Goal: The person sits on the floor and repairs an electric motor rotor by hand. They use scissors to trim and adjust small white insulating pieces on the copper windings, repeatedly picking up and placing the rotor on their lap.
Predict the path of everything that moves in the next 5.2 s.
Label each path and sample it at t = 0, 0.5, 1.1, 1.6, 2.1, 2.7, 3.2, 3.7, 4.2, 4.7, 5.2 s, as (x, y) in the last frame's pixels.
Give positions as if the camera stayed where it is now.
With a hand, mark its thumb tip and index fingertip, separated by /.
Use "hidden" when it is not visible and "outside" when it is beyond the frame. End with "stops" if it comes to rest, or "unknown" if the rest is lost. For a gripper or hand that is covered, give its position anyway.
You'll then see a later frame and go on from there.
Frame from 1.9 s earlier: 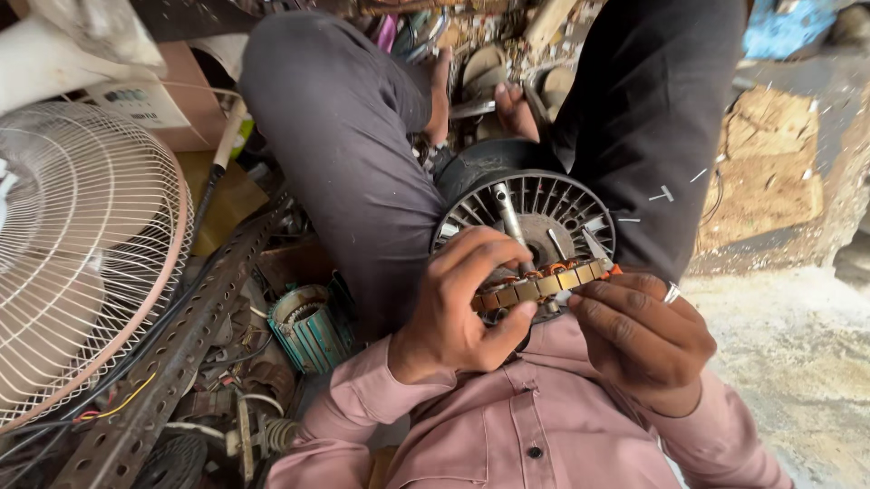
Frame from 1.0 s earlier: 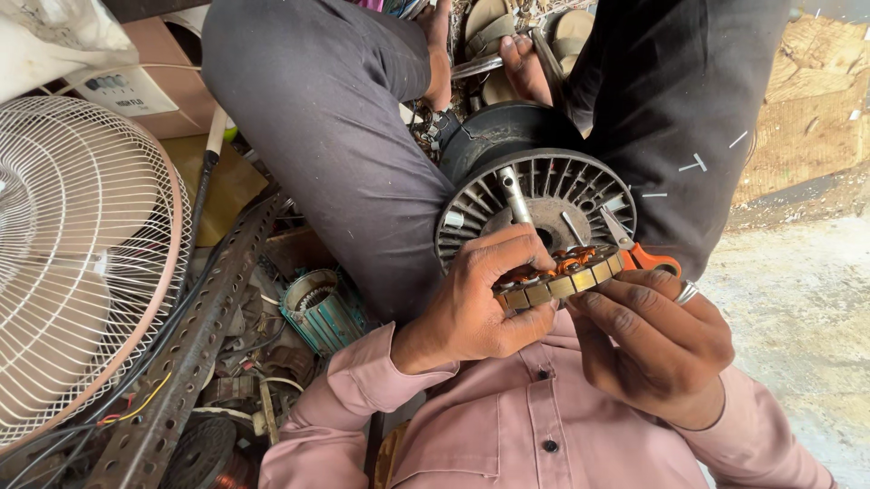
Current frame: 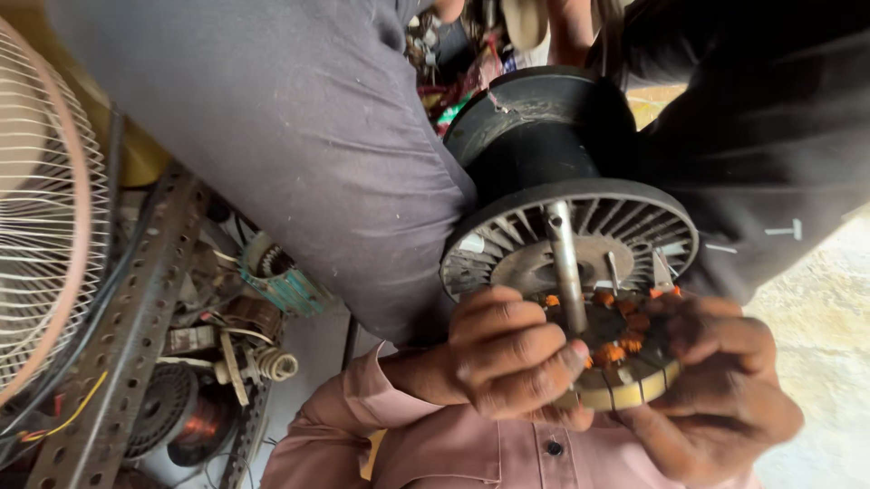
motor rotor with copper windings and shaft: (598, 348) (596, 320) (576, 207) (594, 154) (575, 177) (576, 190) stops
orange-handled scissors: (663, 285) (663, 285) (663, 285) (663, 285) (663, 285) (676, 190) (718, 208) (590, 345) (594, 345) (600, 320) (588, 315)
small white insulating piece: hidden hidden hidden hidden (620, 160) (526, 160) (543, 164) (586, 230) (593, 239) (588, 227) (593, 212)
left hand: (596, 420)/(579, 351) (591, 386)/(571, 321) (570, 189)/(548, 143) (583, 125)/(580, 109) (542, 166)/(498, 130) (530, 167)/(527, 151) (543, 172)/(542, 159) (581, 237)/(579, 226) (587, 244)/(589, 238) (581, 238)/(586, 208) (586, 217)/(575, 213)
right hand: (606, 401)/(656, 402) (594, 368)/(655, 376) (617, 173)/(627, 156) (631, 119)/(637, 106) (630, 172)/(635, 170) (651, 131)/(690, 95) (684, 168)/(721, 128) (570, 263)/(582, 219) (574, 275)/(588, 228) (576, 259)/(604, 225) (565, 259)/(589, 221)

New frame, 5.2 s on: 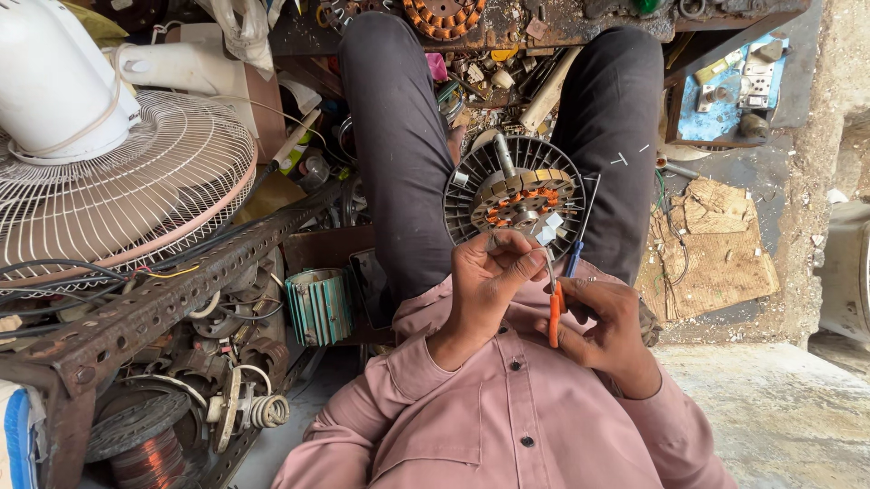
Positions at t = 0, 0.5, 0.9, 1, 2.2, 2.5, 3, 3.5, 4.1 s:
orange-handled scissors: (555, 295) (558, 296) (562, 297) (563, 297) (588, 232) stops
small white insulating piece: (544, 251) (544, 254) (544, 255) (545, 255) (559, 287) (557, 294) (538, 280) (552, 280) (557, 291)
left hand: (540, 256)/(533, 255) (540, 260)/(534, 257) (539, 259)/(532, 256) (539, 258)/(533, 255) (555, 286)/(545, 275) (551, 297)/(543, 281) (542, 283)/(531, 270) (550, 279)/(548, 279) (554, 286)/(548, 287)
right hand: (541, 323)/(549, 286) (545, 325)/(552, 290) (551, 323)/(560, 294) (551, 322)/(561, 292) (576, 293)/(569, 287) (567, 301)/(564, 292) (550, 286)/(552, 281) (560, 289)/(557, 277) (561, 300)/(559, 289)

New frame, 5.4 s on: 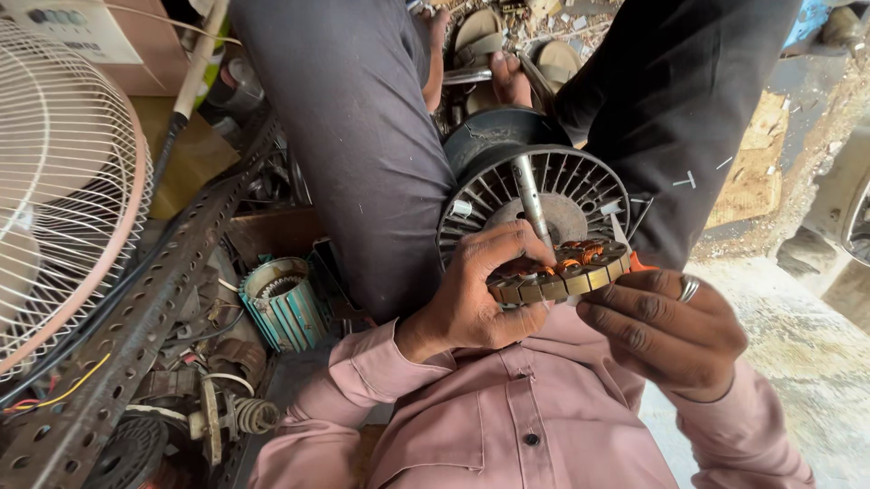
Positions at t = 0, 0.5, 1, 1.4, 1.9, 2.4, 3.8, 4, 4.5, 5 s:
motor rotor with copper windings and shaft: (559, 273) (567, 268) (577, 259) (578, 257) (572, 267) (573, 268) (575, 306) (579, 324) (590, 331) (583, 305)
small white insulating piece: (574, 300) (571, 293) (580, 284) (587, 276) (589, 290) (584, 292) hidden hidden hidden hidden
left hand: (539, 300)/(545, 265) (553, 290)/(559, 259) (579, 286)/(577, 249) (570, 277)/(570, 243) (555, 290)/(562, 257) (560, 293)/(568, 257) (587, 368)/(569, 320) (583, 379)/(577, 348) (591, 382)/(582, 344) (578, 349)/(578, 306)
right hand: (610, 295)/(584, 298) (595, 285)/(587, 280) (597, 272)/(599, 267) (614, 270)/(616, 272) (598, 283)/(607, 284) (607, 282)/(604, 280) (599, 338)/(621, 325) (598, 353)/(626, 346) (603, 362)/(665, 387) (571, 347)/(601, 347)

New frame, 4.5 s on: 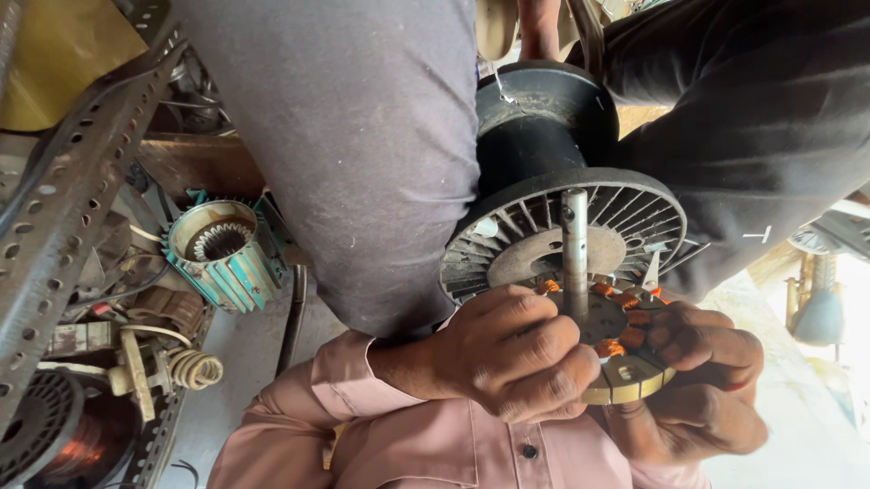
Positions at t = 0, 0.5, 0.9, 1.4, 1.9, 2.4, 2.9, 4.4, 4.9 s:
motor rotor with copper windings and shaft: (598, 340) (600, 312) (588, 238) (582, 134) (562, 151) stops
orange-handled scissors: (652, 285) (652, 285) (652, 285) (652, 285) (652, 285) (674, 259) (670, 306) (587, 328) (569, 312)
left hand: (586, 393)/(587, 354) (584, 360)/(597, 317) (575, 249)/(584, 219) (554, 136)/(556, 96) (554, 235)/(549, 210) (505, 141)/(504, 125) unknown
right hand: (604, 375)/(656, 402) (571, 348)/(607, 360) (618, 270)/(629, 249) (599, 145)/(614, 124) (580, 205)/(579, 198) (582, 192)/(605, 163) (557, 247)/(582, 206) (541, 280)/(564, 246) (527, 277)/(556, 239)

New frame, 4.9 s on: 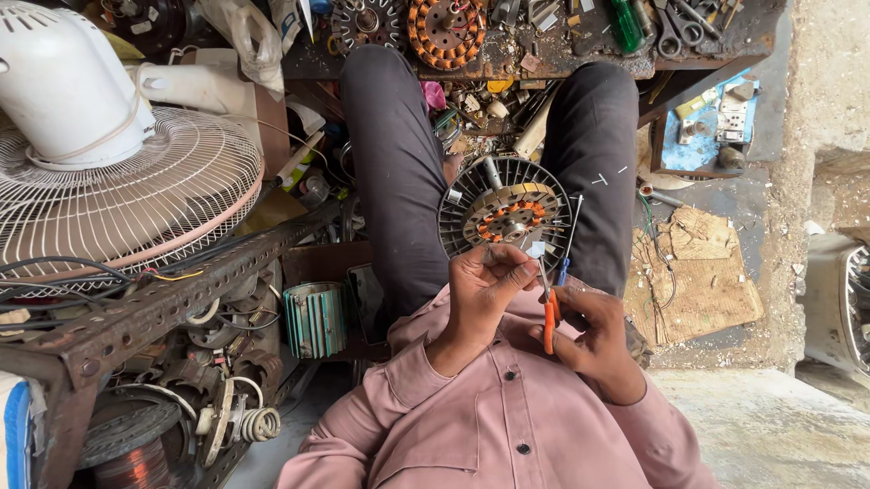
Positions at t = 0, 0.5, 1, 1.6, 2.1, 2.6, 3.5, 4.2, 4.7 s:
motor rotor with copper windings and shaft: (511, 216) (511, 216) (511, 216) (511, 216) (511, 216) (511, 216) (511, 216) (511, 216) (516, 240)
orange-handled scissors: (549, 303) (550, 303) (560, 280) (568, 246) stops
small white insulating piece: (536, 261) (535, 263) (537, 266) (540, 285) (556, 304) (548, 299) (545, 296) hidden hidden
left hand: (532, 265)/(528, 264) (533, 267)/(529, 265) (534, 267)/(533, 261) (538, 289)/(529, 271) (550, 306)/(524, 297) (547, 301)/(523, 284) (542, 291)/(537, 292) (516, 289)/(516, 276) (514, 242)/(507, 230)
right hand: (535, 330)/(546, 298) (534, 330)/(544, 298) (551, 301)/(560, 281) (571, 271)/(576, 264) (571, 308)/(561, 302) (550, 318)/(554, 302) (552, 301)/(550, 293) (526, 304)/(529, 294) (542, 268)/(548, 263)

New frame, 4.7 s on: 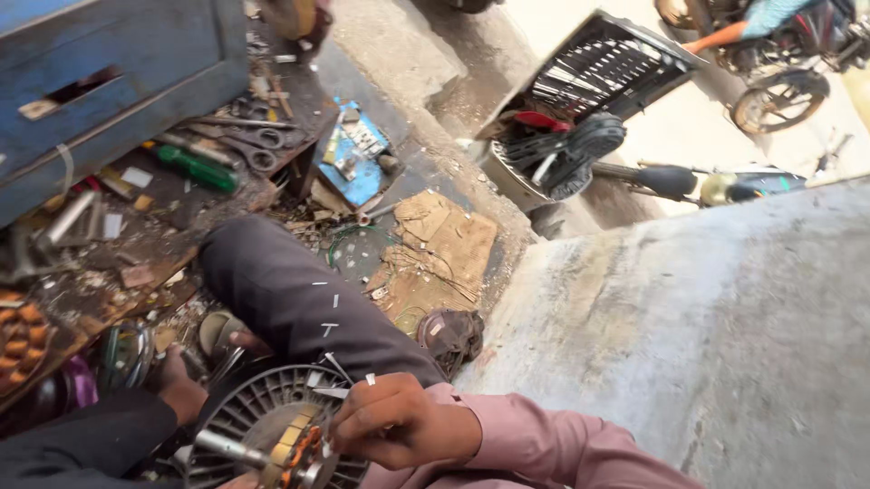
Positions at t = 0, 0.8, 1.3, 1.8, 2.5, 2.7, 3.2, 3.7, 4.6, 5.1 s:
motor rotor with copper windings and shaft: (296, 456) (279, 484) outside outside outside outside outside outside (227, 466) (227, 466)
orange-handled scissors: (339, 394) (339, 394) (339, 394) (339, 394) (339, 394) (339, 394) (339, 394) (339, 394) (329, 377) (333, 351)
small white insulating piece: hidden (344, 436) (336, 476) (330, 481) outside hidden hidden hidden hidden hidden
left hand: (298, 442)/(279, 435) (317, 482)/(290, 463) outside/(298, 480) outside/(295, 471) outside/(290, 486) outside outside outside (320, 436)/(317, 420) (306, 427)/(304, 424)
right hand: (344, 450)/(344, 445) (357, 427)/(343, 429) (369, 445)/(336, 463) (329, 468)/(309, 471) (345, 468)/(339, 441) outside/(361, 462) outside/(399, 478) outside/(391, 485) (351, 395)/(334, 366) (356, 372)/(341, 340)

